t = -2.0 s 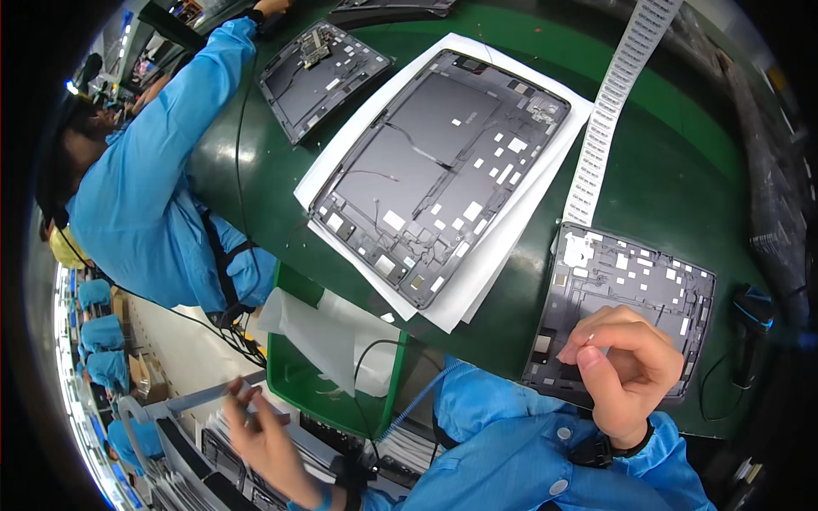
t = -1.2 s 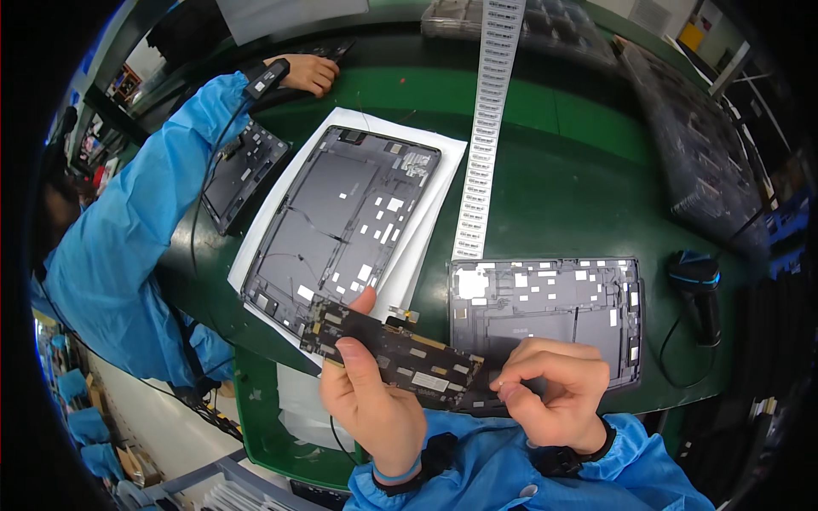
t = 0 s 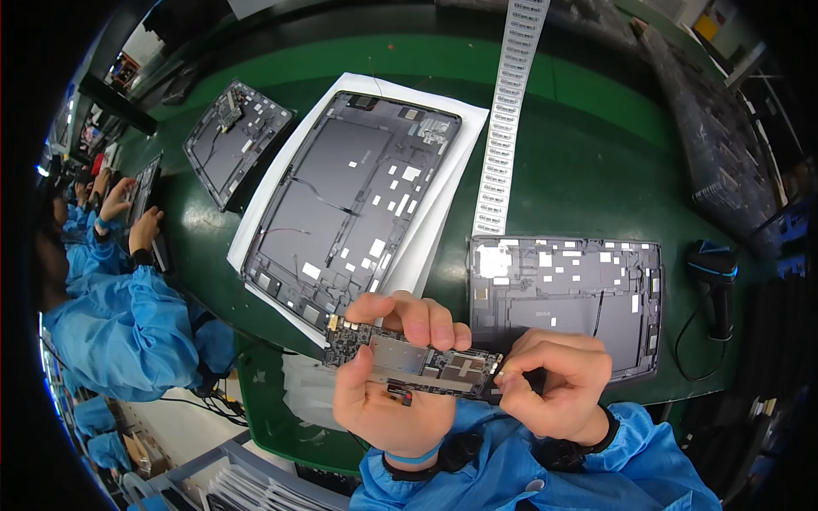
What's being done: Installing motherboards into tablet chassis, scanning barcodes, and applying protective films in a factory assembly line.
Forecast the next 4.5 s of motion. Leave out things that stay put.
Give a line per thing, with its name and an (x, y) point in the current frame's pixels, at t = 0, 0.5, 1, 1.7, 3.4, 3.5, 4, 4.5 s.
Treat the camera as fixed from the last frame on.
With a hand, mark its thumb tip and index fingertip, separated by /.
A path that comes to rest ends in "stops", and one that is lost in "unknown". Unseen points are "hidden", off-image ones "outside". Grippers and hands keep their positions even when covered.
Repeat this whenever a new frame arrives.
tablet motherboard: (414, 362) (417, 359) (412, 352) (441, 331) (583, 53) stops
long strip of barcode labels: (505, 118) (505, 118) (505, 118) (505, 118) (492, 94) (485, 93) (471, 92) (432, 10)
left hand: (349, 356)/(370, 295) (357, 344)/(370, 300) (362, 327)/(373, 293) (413, 295)/(437, 261) (481, 328)/(478, 294) (489, 329)/(489, 296) (511, 313)/(521, 293) (378, 332)/(342, 285)
right hand: (503, 379)/(510, 374) (507, 376)/(514, 368) (502, 376)/(506, 369) (523, 378)/(522, 369) (578, 185)/(571, 184) (569, 250)/(569, 243) (539, 310)/(548, 286) (762, 321)/(771, 324)

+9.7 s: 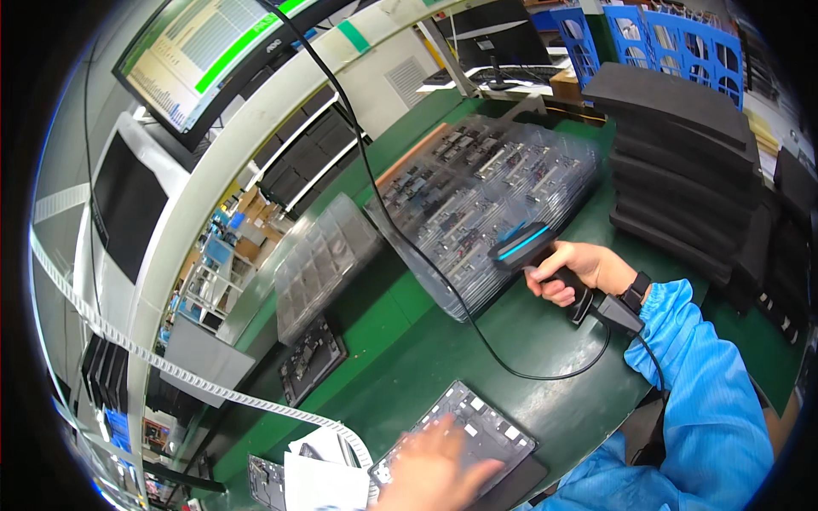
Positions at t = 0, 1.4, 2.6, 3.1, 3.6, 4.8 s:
tablet motherboard: hidden (421, 256) outside outside outside outside
black and blue barcode scanner: (533, 255) (501, 313) outside (566, 261) (542, 302) (542, 302)
left hand: (481, 457)/(448, 432) (413, 262)/(411, 271) outside outside outside outside
right hand: (534, 276)/(540, 290) (508, 342)/(502, 321) outside (565, 281)/(571, 275) (450, 509)/(425, 501) outside/(395, 510)

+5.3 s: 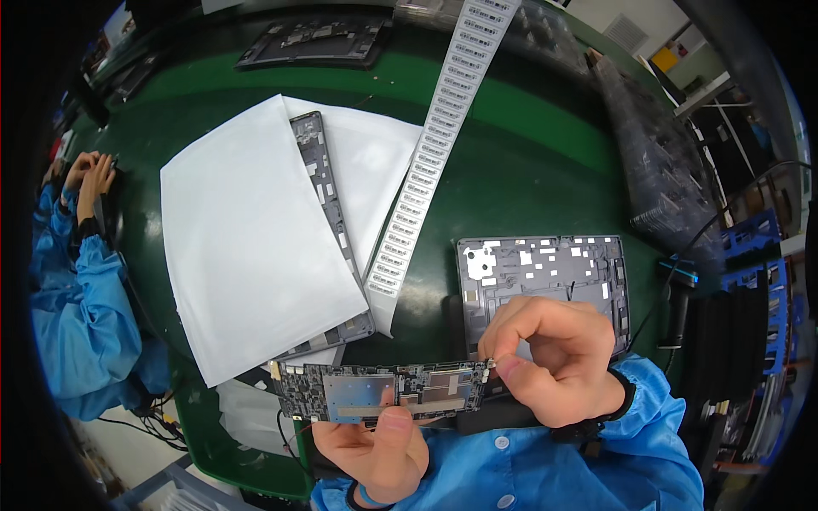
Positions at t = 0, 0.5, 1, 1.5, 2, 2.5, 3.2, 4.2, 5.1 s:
grey tablet chassis: (543, 304) (543, 304) (543, 304) (543, 304) (543, 304) (543, 304) (548, 302) (512, 56) (512, 56)
tablet motherboard: (381, 392) (387, 386) (385, 376) (375, 371) (378, 358) (378, 350) (511, 46) stops
black foam pad: (486, 418) (486, 418) (486, 418) (486, 418) (486, 418) (486, 418) (497, 406) hidden (504, 83)
white protective sheet: (253, 240) (253, 240) (253, 240) (253, 240) (253, 240) (253, 240) (253, 240) (229, 234) (257, 429)
left hand: (374, 416)/(337, 370) (402, 404)/(355, 371) (389, 389)/(362, 362) (381, 381)/(351, 363) (375, 376)/(356, 352) (378, 363)/(362, 341) (474, 321)/(476, 258) (222, 377)/(234, 332) (259, 444)/(256, 429)
right hand: (497, 363)/(497, 358) (498, 358)/(499, 351) (490, 357)/(492, 353) (478, 363)/(485, 355) (474, 361)/(477, 352) (474, 362)/(469, 355) (531, 405)/(541, 362) (434, 176)/(436, 210) (416, 259)/(432, 284)

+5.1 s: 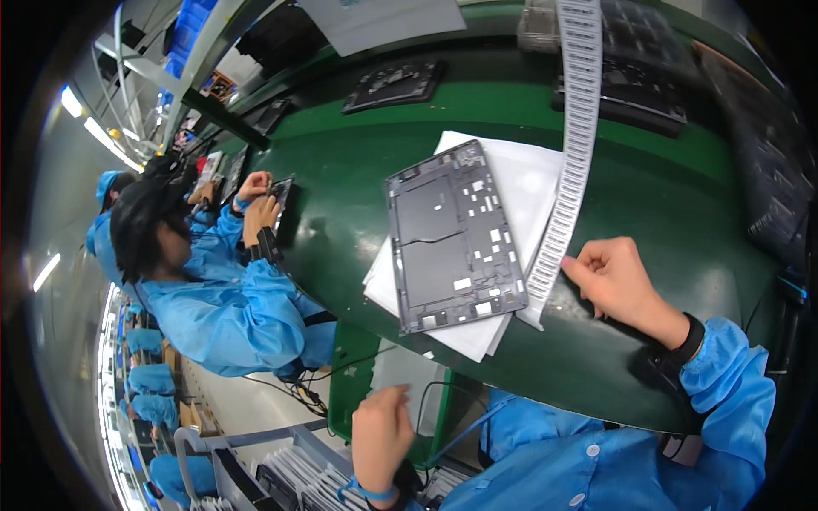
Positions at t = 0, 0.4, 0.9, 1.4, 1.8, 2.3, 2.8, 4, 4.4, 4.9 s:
grey tablet chassis: (454, 239) (454, 239) (454, 239) (454, 239) (414, 237) (376, 236) (347, 236) (623, 349) stops
black and blue barcode scanner: (790, 300) (790, 300) (790, 300) (790, 300) (790, 300) (790, 300) (790, 300) (790, 300) (790, 300) (791, 355)
long strip of barcode labels: (576, 160) (588, 136) outside hidden hidden hidden hidden hidden hidden hidden
small barcode sticker: hidden hidden (578, 319) hidden hidden hidden hidden (660, 382) (664, 378) (668, 378)
left hand: (403, 408)/(405, 396) (529, 339)/(525, 335) (571, 323)/(576, 312) (563, 306)/(564, 282) (482, 327)/(476, 301) unknown
right hand: (566, 264)/(578, 285) (547, 303)/(548, 314) (582, 328)/(597, 312) (656, 311)/(663, 309) unknown

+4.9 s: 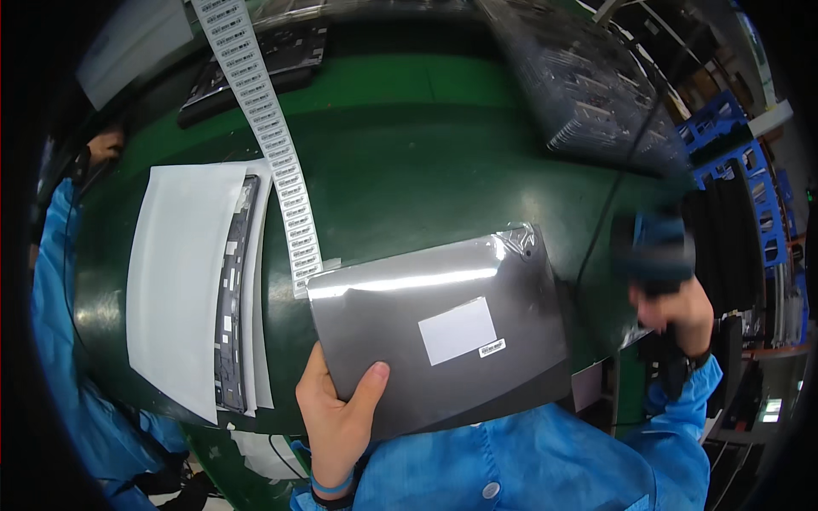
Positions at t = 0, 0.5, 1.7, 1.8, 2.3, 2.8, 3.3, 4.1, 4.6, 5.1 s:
grey tablet chassis: (437, 330) (439, 329) (489, 294) stops
tablet motherboard: hidden hidden hidden hidden (525, 12) (611, 64) (627, 89) outside (356, 399) (317, 341)
black and blue barcode scanner: (660, 255) (590, 349) (678, 196) (664, 205) (631, 207) (634, 186) (634, 180) (621, 199) stops
left hand: (381, 363)/(365, 339) (374, 384)/(351, 337) (423, 169)/(407, 159) (427, 73)/(420, 68) (518, 9)/outside (608, 55)/(597, 54) (621, 81)/(609, 80) (491, 485)/(456, 411) (373, 439)/(351, 412) (334, 363)/(281, 320)
right hand: (638, 312)/(626, 281) (609, 383)/(602, 357) (669, 240)/(650, 232) (660, 252)/(637, 245) (636, 261)/(615, 254) (609, 214)/(618, 186) (607, 203)/(609, 186) (578, 325)/(591, 323) (411, 352)/(439, 344) (412, 349)/(412, 340)

